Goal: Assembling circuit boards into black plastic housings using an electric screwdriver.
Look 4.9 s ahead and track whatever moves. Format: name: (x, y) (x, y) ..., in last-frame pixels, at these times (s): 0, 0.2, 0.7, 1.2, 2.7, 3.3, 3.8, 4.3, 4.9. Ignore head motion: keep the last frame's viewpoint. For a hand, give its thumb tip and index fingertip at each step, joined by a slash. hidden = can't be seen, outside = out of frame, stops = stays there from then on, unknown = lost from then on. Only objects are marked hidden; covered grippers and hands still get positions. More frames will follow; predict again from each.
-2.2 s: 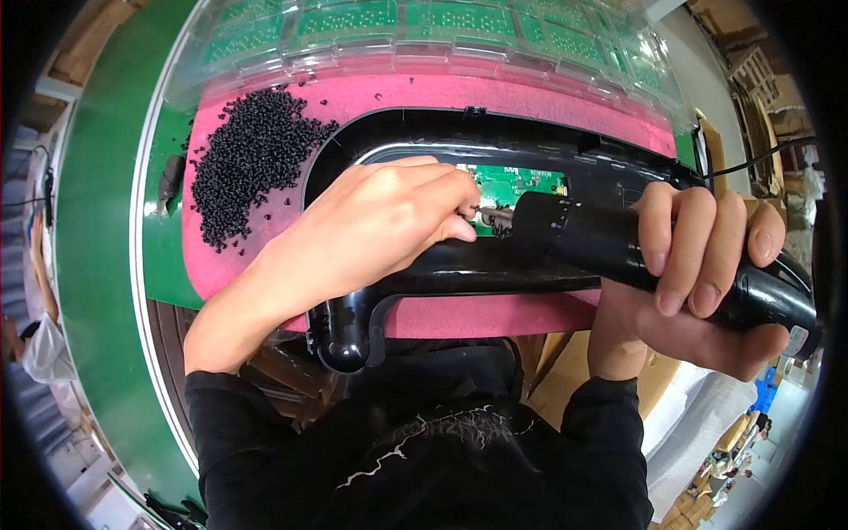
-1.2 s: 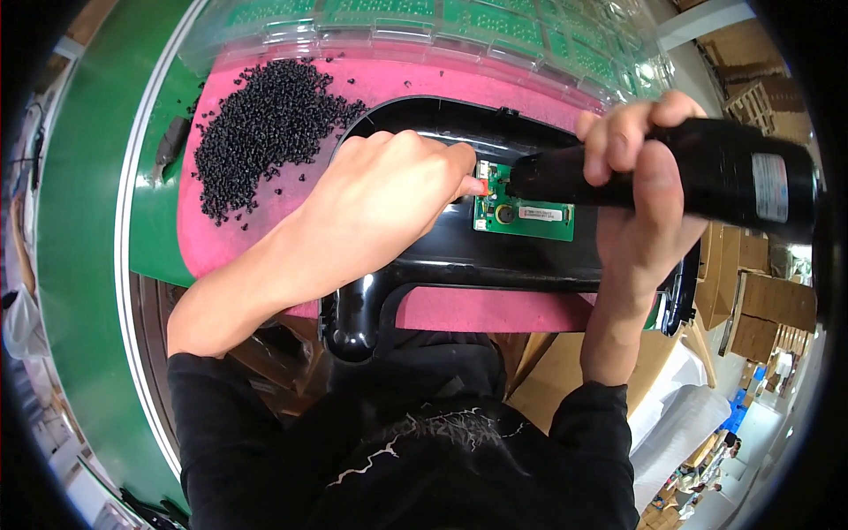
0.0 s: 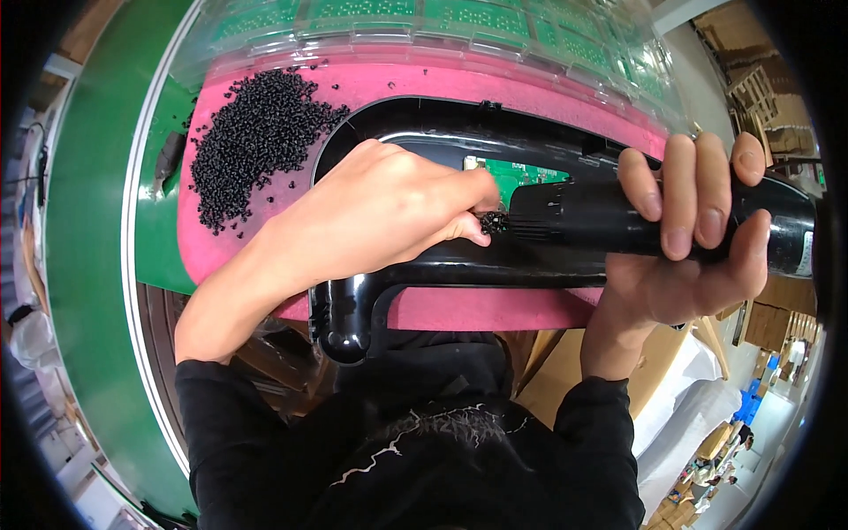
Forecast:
black electric screwdriver: (649, 221) (648, 230) (645, 246) (646, 214) (659, 260) (695, 217) (698, 223) (702, 226) (688, 194)
left hand: (476, 235)/(470, 202) (470, 238)/(464, 206) (465, 258)/(468, 212) (452, 172)/(461, 144) (483, 234)/(500, 180) (459, 312)/(473, 315) (511, 335)/(557, 328) (342, 186)/(330, 187) (330, 240)/(290, 264)
right hand: (766, 226)/(749, 168) (755, 260)/(743, 182) (763, 294)/(762, 215) (684, 229)/(669, 145) (764, 355)/(784, 257) (726, 223)/(720, 163) (724, 232)/(722, 173) (715, 239)/(715, 181) (668, 212)/(683, 161)

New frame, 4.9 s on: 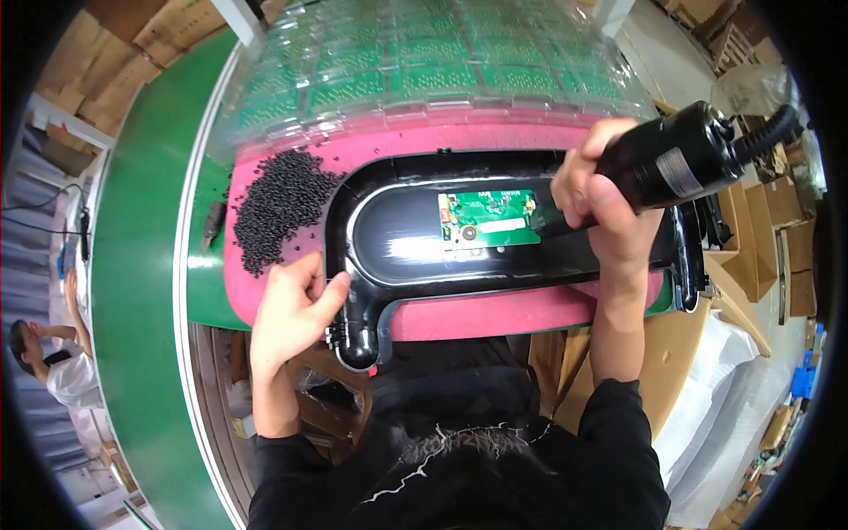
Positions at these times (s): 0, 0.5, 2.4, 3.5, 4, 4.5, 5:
black electric screwdriver: (636, 172) (595, 140) stops
black plastic housing: (501, 228) (509, 279) (134, 416) stops
green circuit board: (489, 220) (504, 273) (141, 428) stops
black plastic housing: hidden hidden hidden (511, 283) (501, 259) stops
green circuit board: hidden hidden hidden hidden outside (471, 231) (495, 291)
left hand: (346, 277)/(316, 297) (397, 399)/(420, 348) (468, 169)/(482, 160) (425, 244)/(439, 214) (436, 154)/(400, 104) (447, 259)/(498, 205) (440, 319)/(474, 251)
right hand: (580, 187)/(587, 141) (651, 140)/(631, 117) unknown

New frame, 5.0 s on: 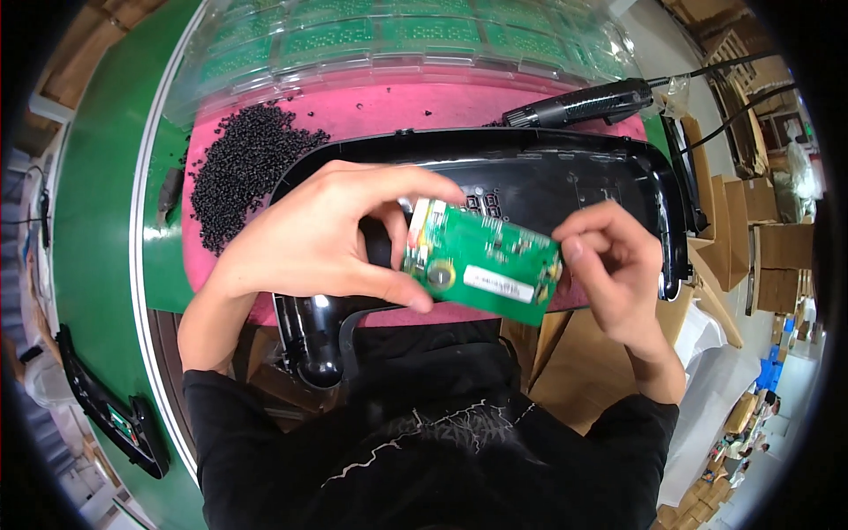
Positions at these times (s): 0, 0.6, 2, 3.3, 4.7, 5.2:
black electric screwdriver: (580, 105) (580, 105) (589, 109) (591, 172) (591, 133) (581, 122)
green circuit board: (482, 261) (458, 209) (436, 204) stops
left hand: (415, 290)/(455, 214) (397, 249)/(408, 177) (310, 136)/(316, 112) (402, 183)/(396, 176) (401, 212)/(411, 190) (395, 209)/(396, 194)
right hand: (560, 246)/(557, 224) (515, 238)/(521, 181) (645, 93)/(640, 71) (762, 200)/(688, 98) (699, 150)/(575, 69) (675, 128)/(540, 60)

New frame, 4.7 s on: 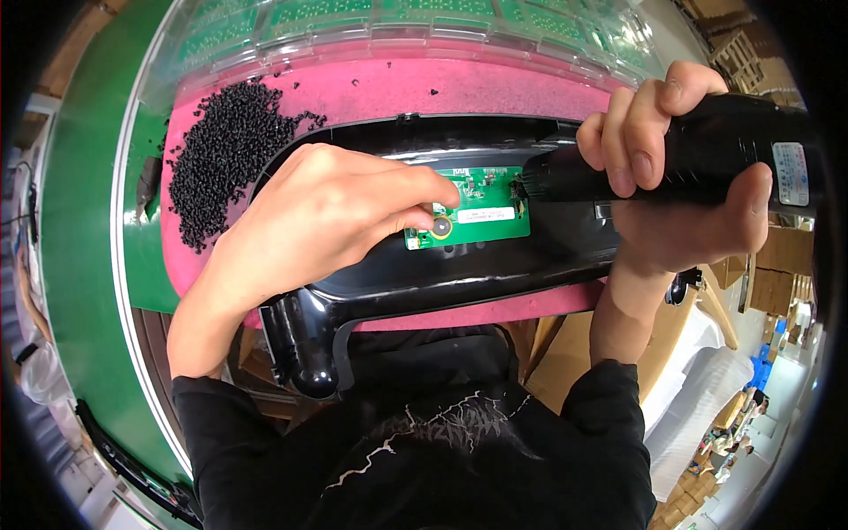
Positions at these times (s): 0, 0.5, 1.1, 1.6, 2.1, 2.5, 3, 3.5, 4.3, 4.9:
black electric screwdriver: (662, 159) (655, 145) (626, 201) (616, 175) (604, 163) (567, 86) (632, 157) (642, 182) (624, 200) (594, 223)
left hand: (427, 220)/(441, 194) (417, 212)/(418, 195) (443, 232)/(440, 181) (420, 175)/(418, 148) (406, 122)/(391, 123) (402, 148)/(404, 132) (427, 168)/(426, 150) (435, 194)/(430, 165) (432, 182)/(410, 158) (418, 145)/(408, 131)
right hand: (783, 230)/(677, 94) (773, 205)/(643, 74) (797, 279)/(754, 156) (779, 224)/(723, 102) (675, 223)/(615, 56) (422, 201)/(431, 3) (774, 242)/(733, 63) (777, 310)/(767, 113) (725, 349)/(715, 71) (548, 390)/(475, 101)

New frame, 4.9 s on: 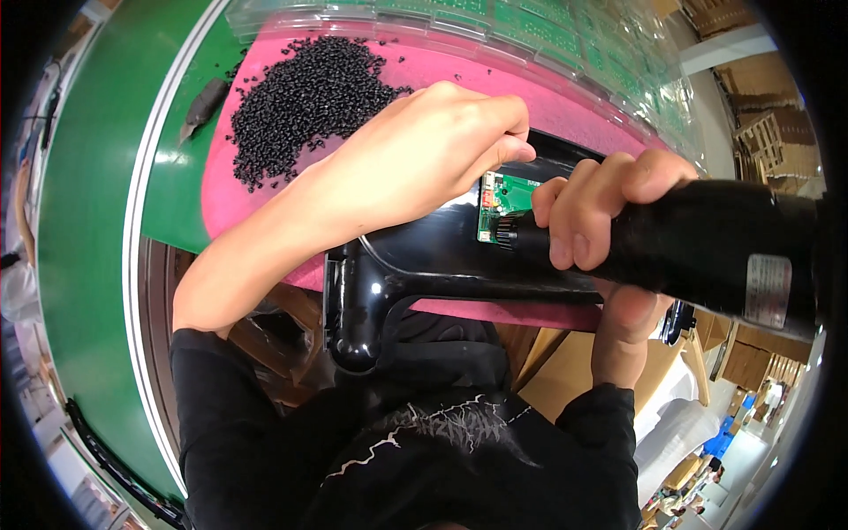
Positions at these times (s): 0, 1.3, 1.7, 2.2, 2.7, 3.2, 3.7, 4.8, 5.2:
black electric screwdriver: (656, 241) (699, 249) (700, 258) (678, 151) (682, 161) (686, 171) stops
black plastic housing: (517, 225) (517, 225) (517, 225) (532, 232) (520, 128) (76, 353) stops
green circuit board: (517, 209) (517, 209) (517, 209) (526, 221) (407, 178) hidden hidden hidden hidden
white foam wrapping sheet: hidden hidden hidden (636, 416) (636, 416) (636, 416) (629, 409) (620, 433) (618, 412)
left hand: (509, 151)/(501, 136) (461, 246)/(508, 183) (473, 240)/(512, 178) (459, 140)/(445, 119) (247, 156)/(271, 123) (146, 123)/(106, 88) (175, 85)/(135, 38) (459, 242)/(477, 236) (462, 246)/(467, 247)
right hand: (638, 345)/(621, 137) (739, 284)/(735, 200) (710, 311)/(705, 215) (725, 192)/(715, 169) (629, 413)/(649, 428) (703, 366)/(722, 370) (637, 381)/(645, 380) (626, 414)/(631, 414) (598, 409)/(608, 402)

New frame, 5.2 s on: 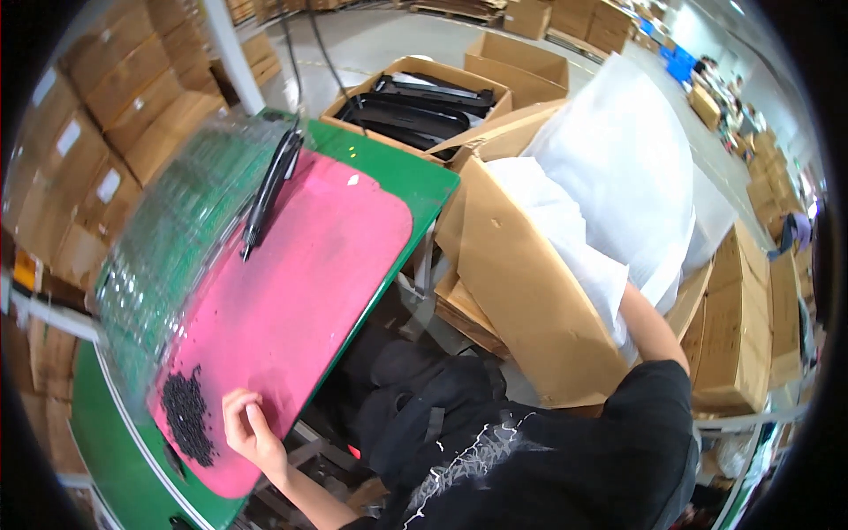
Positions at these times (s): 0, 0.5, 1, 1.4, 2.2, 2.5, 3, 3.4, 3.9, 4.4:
black plastic housing: hidden hidden (647, 73) (708, 20) (250, 348) (239, 351) stops
green circuit board: hidden hidden hidden hidden hidden hidden (84, 274) (142, 336) (294, 409) (272, 358)
white foam wrapping sheet: (563, 232) (598, 226) (637, 180) (546, 175) stops
left hand: (253, 402)/(255, 399) (278, 373)/(281, 368) (261, 405)/(262, 400) (263, 406)/(265, 402) (221, 343)/(208, 343) (220, 341)/(209, 347) (220, 340)/(213, 346) (165, 355)/(158, 326) (283, 438)/(294, 412) (263, 407)/(235, 357)
right hand: (563, 250)/(561, 234) (689, 275)/(691, 260) (651, 84)/(653, 66) (664, 1)/outside (196, 301)/(185, 293) (119, 283)/(108, 272) (107, 270)/(86, 258) (194, 359)/(157, 307) (305, 360)/(282, 353) (291, 310)/(276, 301)

